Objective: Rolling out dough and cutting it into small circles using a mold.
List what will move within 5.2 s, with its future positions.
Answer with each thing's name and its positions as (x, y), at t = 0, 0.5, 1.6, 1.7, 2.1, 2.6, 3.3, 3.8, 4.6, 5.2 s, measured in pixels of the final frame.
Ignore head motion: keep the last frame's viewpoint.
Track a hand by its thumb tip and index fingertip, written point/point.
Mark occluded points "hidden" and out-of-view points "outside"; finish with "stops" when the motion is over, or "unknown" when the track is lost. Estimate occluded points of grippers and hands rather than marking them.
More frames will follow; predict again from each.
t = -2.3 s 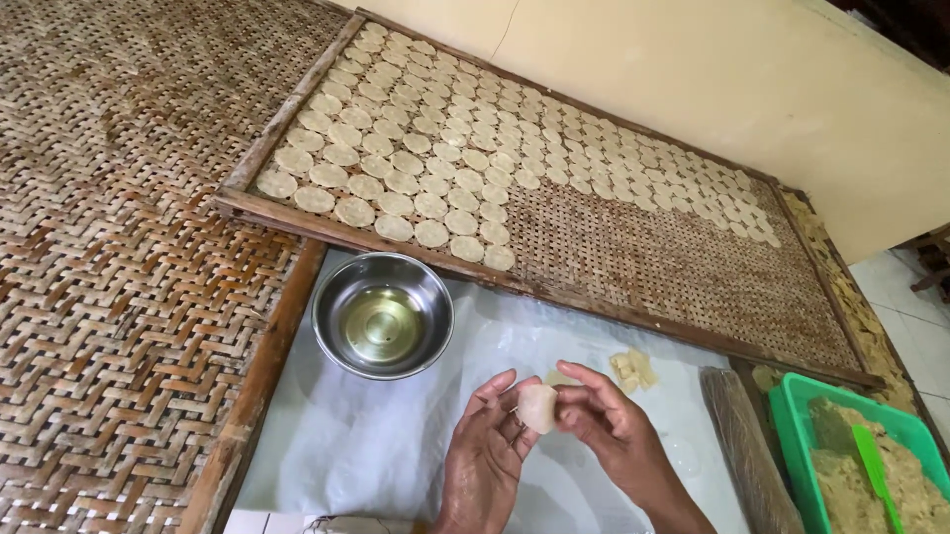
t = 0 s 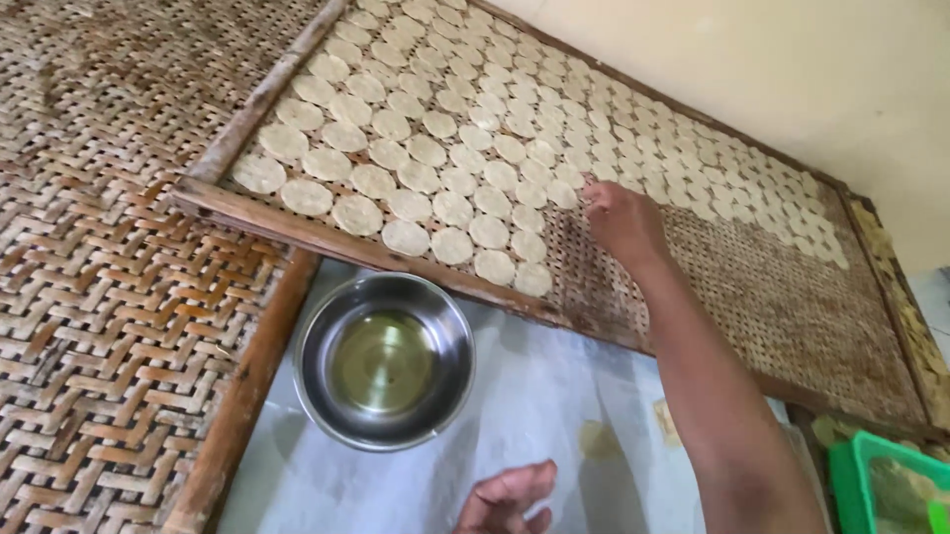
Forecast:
thin round dough disc: (598, 439) (590, 442) (606, 434) (617, 422) (603, 281) (556, 210) (557, 205) (555, 213) stops
left hand: (525, 524)/(523, 487) (485, 517)/(502, 463) (503, 510)/(520, 463) (505, 511)/(522, 463) (498, 478)/(517, 445) (494, 486)/(511, 465) (496, 489)/(516, 471) (512, 493)/(523, 470) (515, 496)/(524, 469) (494, 514)/(510, 460)
right hand: (606, 208)/(586, 197) (600, 469)/(601, 460) (629, 441)/(620, 423) (640, 431)/(632, 408) (622, 281)/(616, 261) (577, 215)/(580, 202) (576, 204)/(577, 193) (577, 228)/(579, 216) (577, 233)/(580, 214) (629, 274)/(602, 233)

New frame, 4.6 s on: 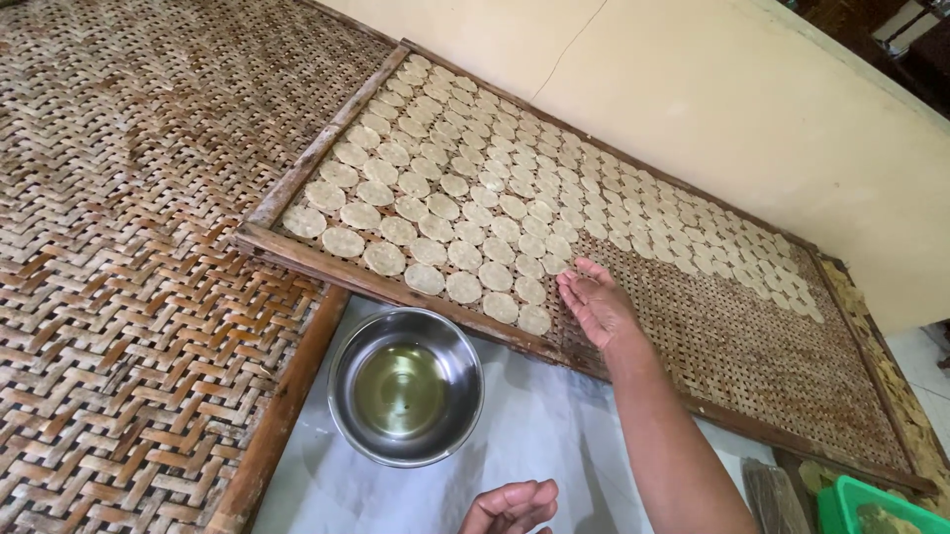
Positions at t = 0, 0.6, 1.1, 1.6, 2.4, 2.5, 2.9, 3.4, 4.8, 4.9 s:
small piece of dough: (684, 468) (684, 468) (700, 485) (696, 482) outside outside outside stops
small translucent round mold: hidden hidden outside outside outside outside outside (753, 456) stops
plastic-wrapped wooden rolling pin: (773, 504) (773, 504) (773, 504) (773, 504) (773, 504) (773, 504) (773, 504) outside (683, 517) (637, 526)
left hand: (520, 521)/(529, 497) (502, 527)/(516, 480) (546, 525)/(554, 489) outside outside outside outside outside outside/(695, 501) outside/(749, 523)
right hand: (574, 278)/(577, 262) (621, 314)/(596, 278) (707, 487)/(701, 454) (675, 487)/(672, 452) outside outside outside outside/(832, 517) outside outside

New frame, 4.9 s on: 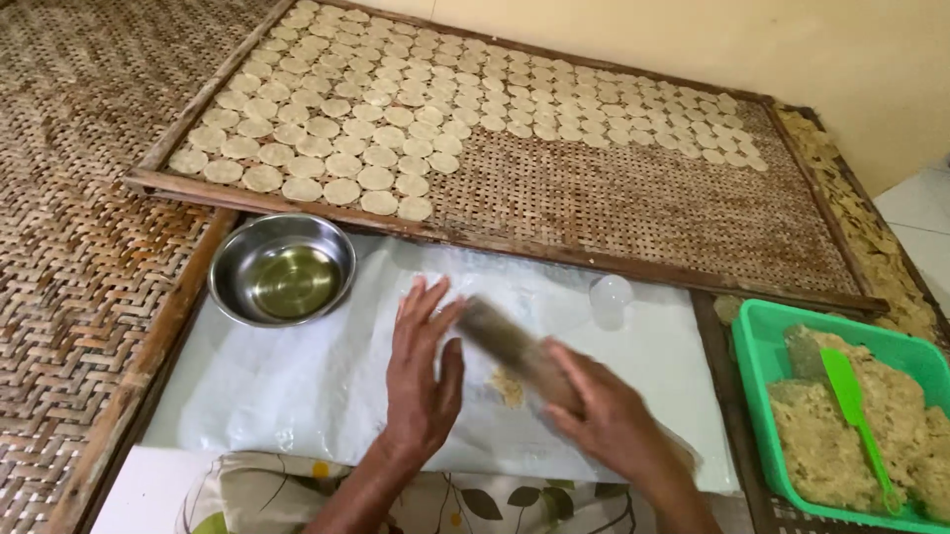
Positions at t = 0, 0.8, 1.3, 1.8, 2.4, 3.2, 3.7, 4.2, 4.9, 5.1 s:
plastic-wrapped wooden rolling pin: (564, 389) (535, 372) (542, 381) (533, 366) (536, 369) (528, 415) (503, 342) (490, 336) stops
left hand: (459, 338)/(462, 301) (486, 306)/(492, 262) (493, 348)/(481, 307) (481, 297)/(481, 254) (491, 328)/(479, 297) (458, 432)/(465, 384) (423, 404)/(402, 349) (409, 401)/(390, 346) (413, 397)/(396, 344) (412, 399)/(399, 344)
right hand: (543, 413)/(547, 339) (522, 323)/(514, 294) (526, 358)/(526, 310) (525, 308)/(526, 281) (513, 331)/(518, 297) (563, 451)/(578, 394) (540, 443)/(515, 422) (516, 421)/(517, 426) (515, 364)/(524, 366) (517, 396)/(511, 382)

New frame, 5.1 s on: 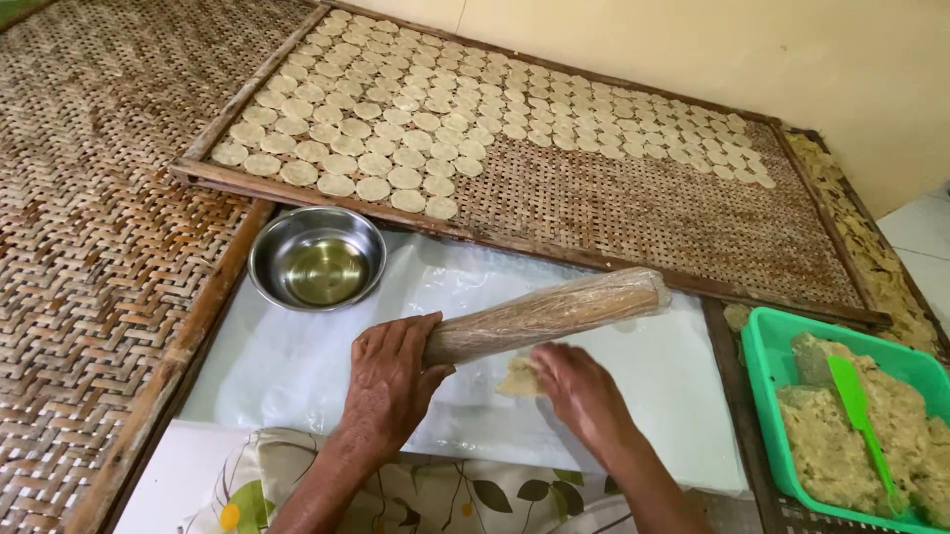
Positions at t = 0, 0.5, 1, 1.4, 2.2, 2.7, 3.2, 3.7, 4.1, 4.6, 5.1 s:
plastic-wrapped wooden rolling pin: (520, 322) (529, 372) (541, 350) (541, 352) (542, 374) (544, 334) (531, 376) (530, 416) (553, 386) (549, 409) (554, 346)
left hand: (446, 372)/(438, 318) (466, 396)/(466, 344) (501, 309)/(492, 264) (495, 325)/(483, 291) (501, 350)/(478, 303) (507, 292)/(498, 255) (486, 369)/(471, 325) (467, 452)/(464, 390) (487, 395)/(488, 342) (509, 428)/(498, 357) (528, 339)/(507, 312)
right hand: (540, 378)/(536, 364) (575, 372)/(584, 350) (572, 303)/(569, 275) (565, 310)/(563, 280) (579, 345)/(580, 307) (565, 293)/(564, 267) (548, 363)/(555, 328) (549, 446)/(569, 387) (581, 415)/(576, 352) (563, 438)/(579, 377) (573, 347)/(567, 329)

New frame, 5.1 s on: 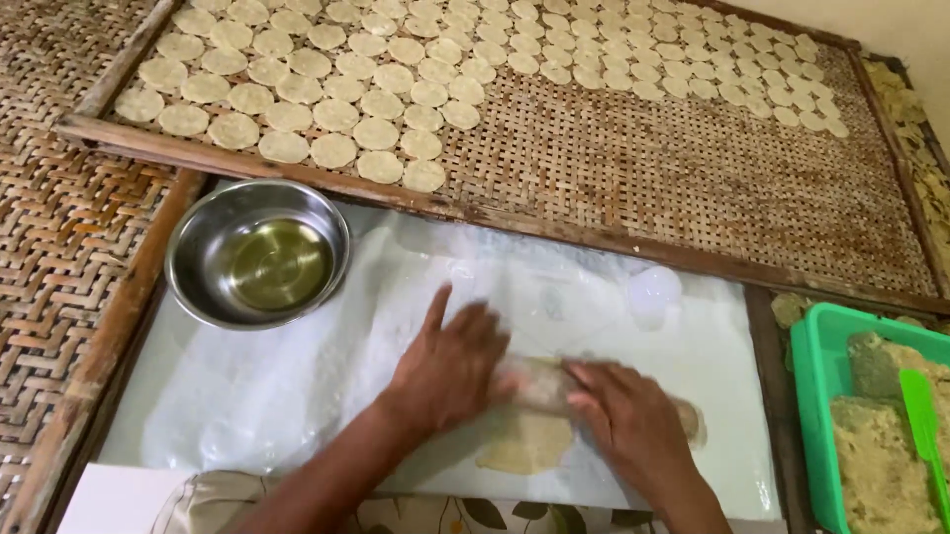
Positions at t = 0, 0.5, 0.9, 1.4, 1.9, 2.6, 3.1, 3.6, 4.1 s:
small piece of dough: (527, 435) (519, 423) (516, 452) (526, 415) (526, 415) (526, 415) (526, 415) (512, 459) (515, 458)
plastic-wrapped wooden rolling pin: (552, 387) (526, 491) (521, 527) (514, 451) (523, 363) (527, 429) (526, 485) (483, 397) (483, 422)
left hand: (520, 381)/(499, 338) (463, 487)/(477, 454) (453, 519)/(462, 489) (443, 466)/(461, 421) (489, 317)/(489, 254) (484, 443)/(466, 375) (455, 505)/(465, 440) (401, 449)/(372, 377) (413, 458)/(398, 389)
right hand: (574, 396)/(569, 363) (552, 412)/(549, 407) (549, 456)/(557, 455) (567, 449)/(565, 410) (568, 323)/(567, 282) (576, 417)/(582, 368) (563, 513)/(591, 436) (488, 518)/(495, 498) (527, 476)/(517, 466)

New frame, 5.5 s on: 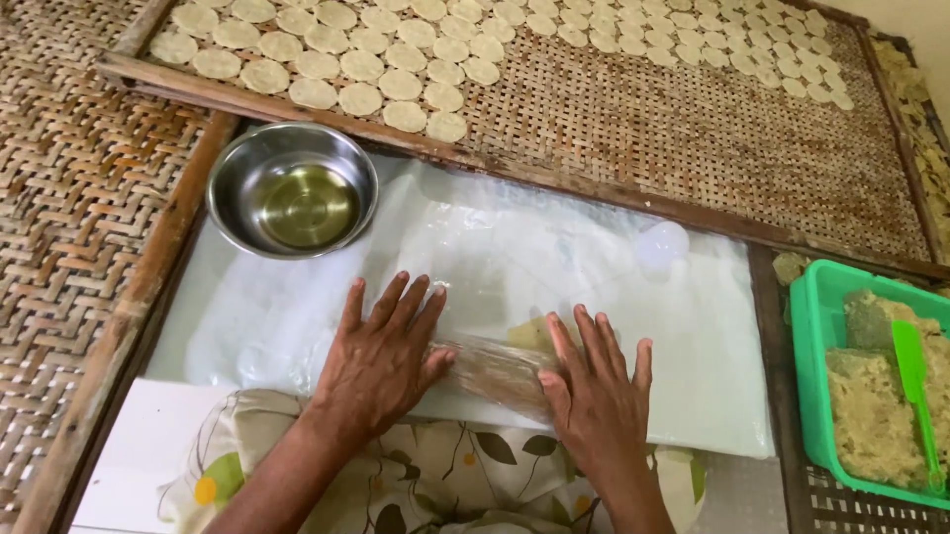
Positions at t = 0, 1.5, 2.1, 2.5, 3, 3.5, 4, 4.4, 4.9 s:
small piece of dough: (530, 335) (544, 374) (551, 369) stops
plastic-wrapped wooden rolling pin: (497, 372) (553, 312) (540, 383) (546, 343) (547, 371) (551, 321) (546, 351) (540, 397) (546, 392)
left hand: (453, 353)/(433, 291) (503, 348)/(473, 290) (490, 403)/(469, 358) (518, 300)/(516, 246) (510, 362)/(500, 302) (507, 248)/(509, 197) (503, 316)/(493, 268) (497, 392)/(480, 328) (491, 407)/(496, 332)
right hand: (543, 373)/(554, 322) (551, 418)/(544, 413) (619, 377)/(620, 341) (594, 305)/(589, 271) (597, 352)/(598, 301) (589, 268)/(588, 234) (574, 318)/(570, 284) (579, 390)/(582, 337) (567, 431)/(580, 362)

